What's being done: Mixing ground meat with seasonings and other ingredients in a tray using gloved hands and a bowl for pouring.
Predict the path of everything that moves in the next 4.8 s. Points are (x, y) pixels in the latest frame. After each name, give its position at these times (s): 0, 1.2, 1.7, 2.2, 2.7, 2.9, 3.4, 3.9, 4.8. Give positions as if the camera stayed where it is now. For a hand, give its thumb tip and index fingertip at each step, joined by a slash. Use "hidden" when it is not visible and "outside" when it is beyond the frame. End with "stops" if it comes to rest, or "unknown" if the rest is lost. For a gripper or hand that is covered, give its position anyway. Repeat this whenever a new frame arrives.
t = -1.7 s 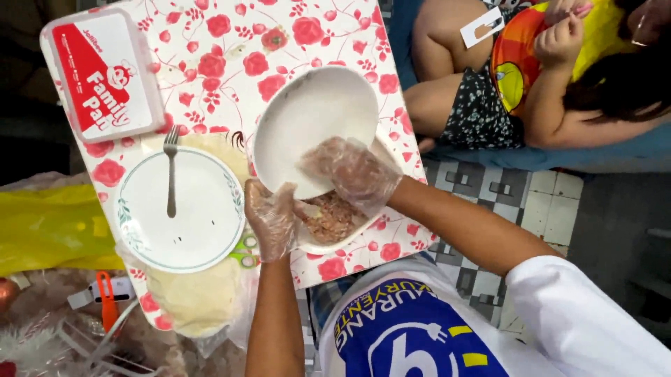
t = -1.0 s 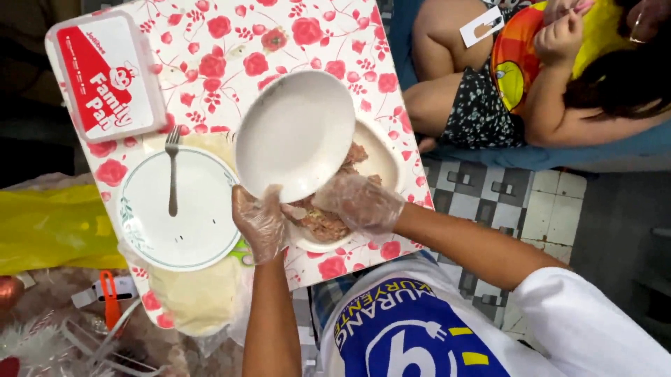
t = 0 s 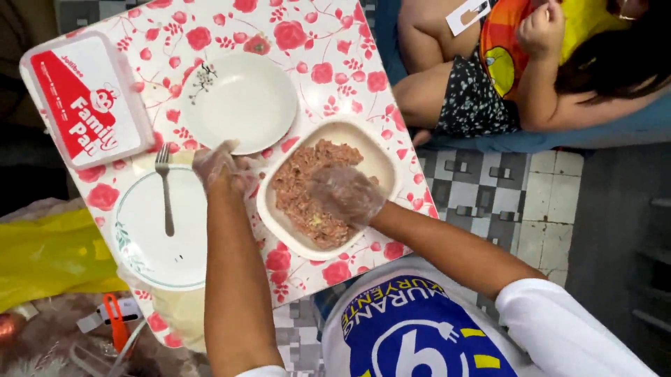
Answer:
ground meat mixture: (316, 191) (316, 187) (317, 195) (322, 187) (317, 188) (317, 183) (316, 182) (318, 179) (318, 174)
left hand: (241, 143)/(223, 147) (328, 227)/(312, 193) (322, 195)/(308, 174) (338, 221)/(308, 192) (327, 209)/(309, 189) (354, 232)/(310, 186) (337, 209)/(312, 180) (331, 234)/(328, 198) (325, 213)/(315, 199)
right hand: (313, 194)/(301, 172) (322, 216)/(321, 201) (319, 193)/(313, 179) (353, 193)/(339, 153) (342, 195)/(326, 168) (362, 208)/(338, 172) (338, 198)/(326, 170) (347, 217)/(337, 192) (339, 197)/(342, 194)

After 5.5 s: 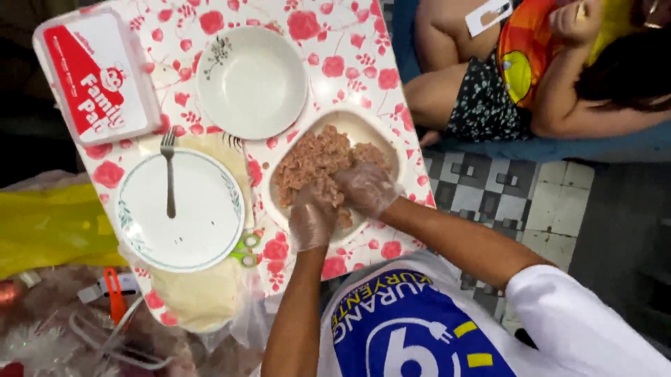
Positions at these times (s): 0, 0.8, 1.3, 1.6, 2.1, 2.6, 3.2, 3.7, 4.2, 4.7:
cream rectangular tray: (333, 174) (333, 174) (333, 174) (333, 174) (333, 174) (328, 187) (346, 193) (349, 195) (358, 198) (354, 191)
ground meat mixture: (321, 169) (324, 172) (320, 166) (321, 168) (318, 168) (325, 187) (343, 194) (345, 198) (350, 195) (355, 187)
left hand: (328, 203)/(312, 192) (330, 207)/(322, 186) (341, 206)/(315, 179) (323, 198)/(306, 180) (340, 205)/(328, 197) (314, 191)/(294, 170) (338, 188)/(312, 174) (360, 223)/(335, 186) (339, 209)/(327, 190) (356, 209)/(334, 184)
right hand: (330, 190)/(337, 180) (347, 176)/(347, 171) (361, 172)/(349, 140) (363, 173)/(366, 150) (343, 190)/(341, 158) (333, 176)/(328, 149) (333, 199)/(326, 155) (372, 220)/(360, 196) (362, 205)/(343, 183) (387, 200)/(376, 168)

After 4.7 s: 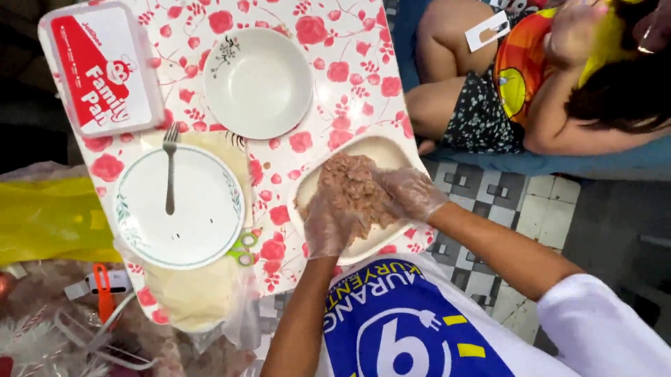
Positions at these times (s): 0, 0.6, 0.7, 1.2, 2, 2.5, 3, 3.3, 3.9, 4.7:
cream rectangular tray: (359, 197) (359, 197) (359, 197) (359, 197) (340, 194) (348, 191) stops
ground meat mixture: (353, 192) (351, 190) (353, 190) (336, 186) (334, 184) (340, 188) (343, 202) (341, 197) (339, 180) (342, 181)
left hand: (354, 213)/(333, 188) (364, 221)/(336, 192) (364, 227)/(332, 194) (336, 209)/(323, 191) (339, 230)/(326, 217) (342, 216)/(310, 184) (318, 168)/(318, 171) (334, 198)/(324, 186) (338, 218)/(334, 192) (359, 212)/(335, 194)
right hand: (384, 206)/(374, 174) (379, 220)/(363, 176) (386, 216)/(374, 171) (368, 209)/(356, 182) (306, 206)/(293, 198) (357, 188)/(351, 177) (329, 181)/(323, 157) (351, 204)/(337, 188) (369, 190)/(363, 172) (360, 216)/(357, 191)

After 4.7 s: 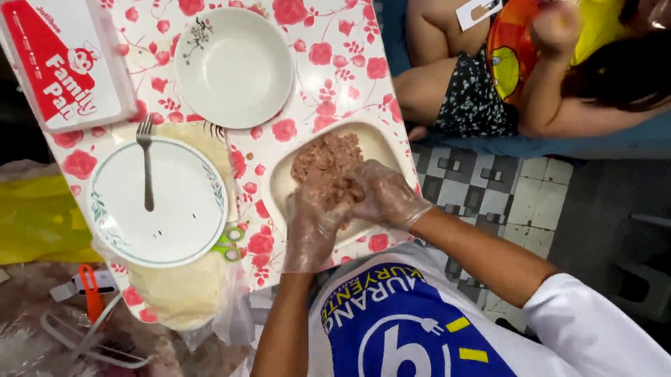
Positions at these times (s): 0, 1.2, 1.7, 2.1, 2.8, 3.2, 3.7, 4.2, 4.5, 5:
left hand: (347, 204)/(322, 187) (347, 229)/(315, 201) (338, 190)/(320, 181) (346, 228)/(322, 209) (352, 206)/(325, 184) (357, 223)/(329, 206) (354, 200)/(312, 192) (334, 201)/(305, 192) (346, 192)/(323, 183) (363, 224)/(343, 198)
right hand: (349, 209)/(346, 182) (367, 214)/(362, 171) (346, 208)/(351, 178) (361, 214)/(357, 183) (343, 199)/(346, 177) (354, 218)/(353, 178) (345, 197)/(344, 163) (362, 187)/(359, 149) (353, 186)/(350, 155) (369, 211)/(356, 185)

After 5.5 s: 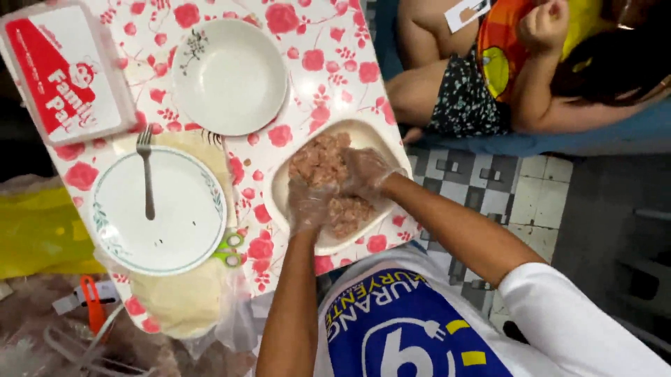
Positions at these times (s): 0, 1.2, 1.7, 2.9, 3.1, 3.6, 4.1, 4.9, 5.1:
ground meat mixture: (331, 180) (340, 191) (338, 193) (336, 187) (341, 182) (338, 193) (341, 200) (341, 193) (335, 200)
left hand: (343, 185)/(310, 180) (334, 198)/(325, 185) (339, 205)/(324, 187) (337, 206)/(329, 187) (354, 213)/(337, 191) (332, 164)/(317, 166) (319, 180)/(324, 176) (323, 161)/(312, 160) (324, 191)/(324, 178)
right hand: (335, 191)/(346, 167) (340, 193)/(351, 178) (368, 213)/(365, 198) (336, 213)/(348, 188) (361, 220)/(365, 193) (348, 194)/(358, 172) (347, 187)/(351, 172) (336, 178)/(337, 153) (355, 186)/(349, 163)

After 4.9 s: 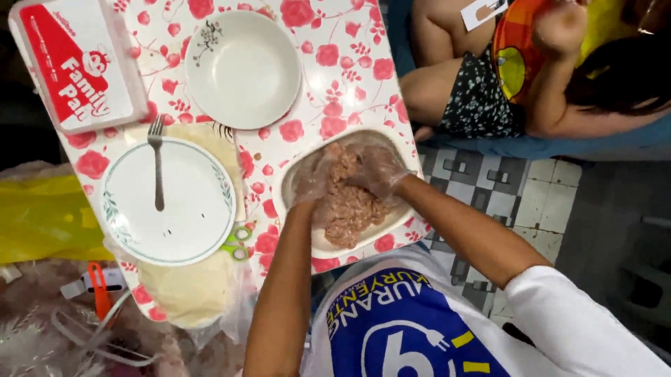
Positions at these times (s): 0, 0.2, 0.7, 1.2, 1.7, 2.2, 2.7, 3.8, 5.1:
left hand: (333, 164)/(321, 162) (334, 194)/(333, 182) (352, 197)/(338, 180) (347, 202)/(341, 175) (337, 203)/(336, 185) (326, 187)/(310, 182) (336, 181)/(329, 167) (335, 194)/(331, 199) (350, 225)/(343, 220)
right hand: (345, 181)/(347, 155) (364, 189)/(358, 166) (374, 211)/(369, 189) (361, 195)/(351, 170) (365, 217)/(355, 208) (369, 198)/(359, 189) (349, 196)/(348, 149) (359, 212)/(362, 177) (373, 199)/(360, 187)

